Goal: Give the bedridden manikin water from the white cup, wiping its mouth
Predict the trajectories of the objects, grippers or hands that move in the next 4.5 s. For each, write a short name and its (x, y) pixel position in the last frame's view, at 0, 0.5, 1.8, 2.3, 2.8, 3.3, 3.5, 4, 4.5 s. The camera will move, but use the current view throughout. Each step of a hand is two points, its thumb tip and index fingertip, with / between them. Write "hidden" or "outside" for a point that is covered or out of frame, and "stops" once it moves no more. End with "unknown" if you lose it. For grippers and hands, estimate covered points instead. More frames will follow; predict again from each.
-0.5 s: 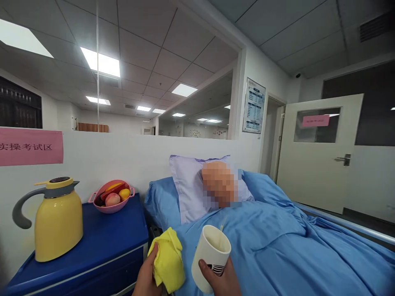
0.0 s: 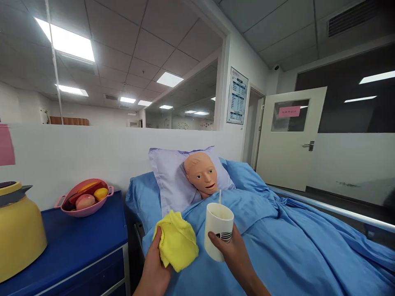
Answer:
white cup with straw: (218, 232) (225, 210) (226, 214) stops
yellow cloth: (177, 241) (197, 215) (201, 223) (201, 224) stops
left hand: (164, 227)/(170, 224) (184, 206)/(190, 204) (191, 216)/(193, 211) (191, 217)/(194, 212) stops
right hand: (209, 230)/(213, 219) (218, 207)/(222, 203) (221, 210)/(220, 209) (220, 212)/(218, 208) stops

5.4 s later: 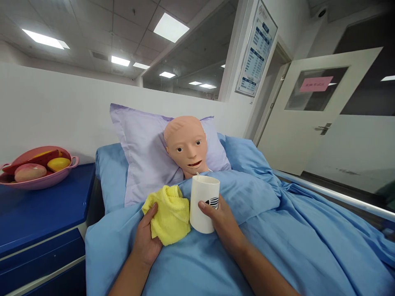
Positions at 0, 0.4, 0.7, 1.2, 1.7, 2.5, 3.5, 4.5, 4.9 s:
white cup with straw: (204, 204) (207, 203) (206, 204) (207, 203) (218, 201) (219, 201) (217, 201) stops
yellow cloth: (169, 215) (169, 215) (169, 215) (169, 215) (165, 209) (189, 166) (196, 174) (200, 164) (198, 159)
left hand: (159, 205)/(164, 197) (160, 205)/(163, 198) (159, 205)/(163, 198) (159, 205)/(162, 197) (153, 194)/(152, 187) (200, 183)/(213, 173) (195, 184)/(207, 177) (202, 177)/(212, 170) (207, 173)/(211, 168)
right hand: (198, 199)/(197, 190) (201, 196)/(199, 191) (200, 196)/(199, 191) (202, 195)/(200, 192) (210, 197)/(213, 192) (213, 193)/(218, 183) (210, 194)/(215, 185) stops

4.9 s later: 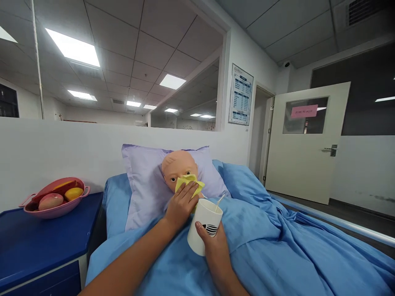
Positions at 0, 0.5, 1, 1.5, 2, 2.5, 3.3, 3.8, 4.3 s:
yellow cloth: (189, 187) (192, 196) (191, 195) (180, 211) (163, 239) (164, 241) stops
left hand: (197, 199)/(200, 195) (194, 206)/(201, 199) (196, 206)/(200, 200) (176, 209)/(181, 203) (162, 220)/(165, 217) (159, 222)/(164, 220) stops
right hand: (197, 219)/(203, 211) (196, 220)/(203, 210) (196, 220)/(203, 211) (193, 221)/(200, 213) (189, 224)/(196, 216) (188, 226)/(195, 218) (195, 222)/(196, 221) (193, 224)/(195, 223) (196, 219)/(194, 219)

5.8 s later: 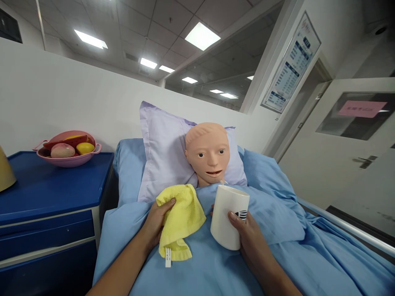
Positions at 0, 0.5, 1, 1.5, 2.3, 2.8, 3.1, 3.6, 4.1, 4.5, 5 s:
white cup with straw: (230, 217) (231, 216) (228, 218) (227, 219) (227, 218) (227, 219) (228, 218) (231, 217) (230, 218) (227, 217) (223, 213)
right hand: (226, 208)/(221, 203) (228, 206)/(221, 201) (225, 209)/(221, 202) (223, 211)/(219, 202) (222, 211)/(219, 204) (221, 212)/(220, 205) (224, 209)/(220, 204) (226, 208)/(221, 204) (225, 208)/(220, 204) (222, 209)/(220, 204) (218, 205)/(218, 197)

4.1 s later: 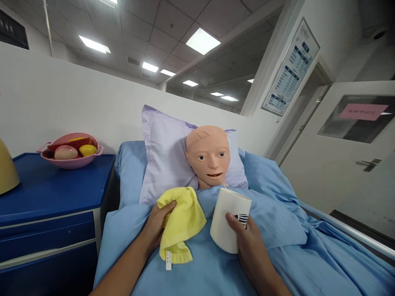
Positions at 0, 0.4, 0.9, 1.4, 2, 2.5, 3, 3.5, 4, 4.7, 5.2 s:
white cup with straw: (230, 220) (227, 219) (223, 215) (222, 214) (223, 216) (229, 217) (241, 216) (240, 214) stops
yellow cloth: (181, 222) (180, 221) (180, 221) (179, 221) (179, 222) (180, 195) (232, 169) (216, 178) (225, 177) (218, 187) (208, 188)
left hand: (178, 200)/(181, 197) (178, 200)/(181, 197) (177, 200)/(181, 197) (179, 202)/(181, 197) (177, 200)/(180, 198) (174, 176)/(171, 174) (231, 174)/(239, 162) (219, 192)/(226, 187) (226, 181)/(239, 169) (216, 191)/(228, 182) (214, 198)/(222, 192)
right hand: (225, 211)/(221, 207) (223, 211)/(221, 207) (218, 207)/(219, 199) (218, 206)/(218, 197) (217, 209)/(218, 201) (224, 212)/(226, 201) (240, 208)/(237, 200) (238, 205)/(237, 197) stops

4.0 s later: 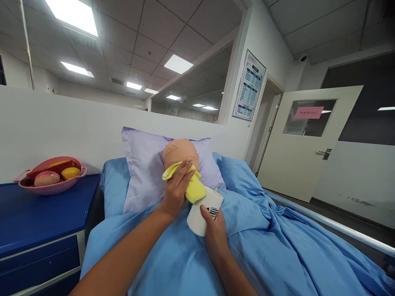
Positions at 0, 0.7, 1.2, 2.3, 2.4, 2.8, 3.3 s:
white cup with straw: (205, 211) (205, 212) (205, 211) (205, 212) (205, 212) (206, 213) (151, 215)
yellow cloth: (188, 182) (185, 191) (181, 193) (189, 181) (189, 179) (181, 197) (66, 226)
left hand: (190, 185)/(196, 174) (184, 194)/(191, 185) (186, 201)/(192, 195) (191, 191)/(197, 183) (192, 189)/(198, 182) (178, 206)/(184, 198) (38, 222)/(53, 219)
right hand: (201, 205)/(205, 197) (202, 203)/(204, 197) (202, 204)/(204, 197) (200, 204)/(203, 197) (200, 204)/(203, 198) (198, 206)/(202, 202) (118, 212)/(133, 207)

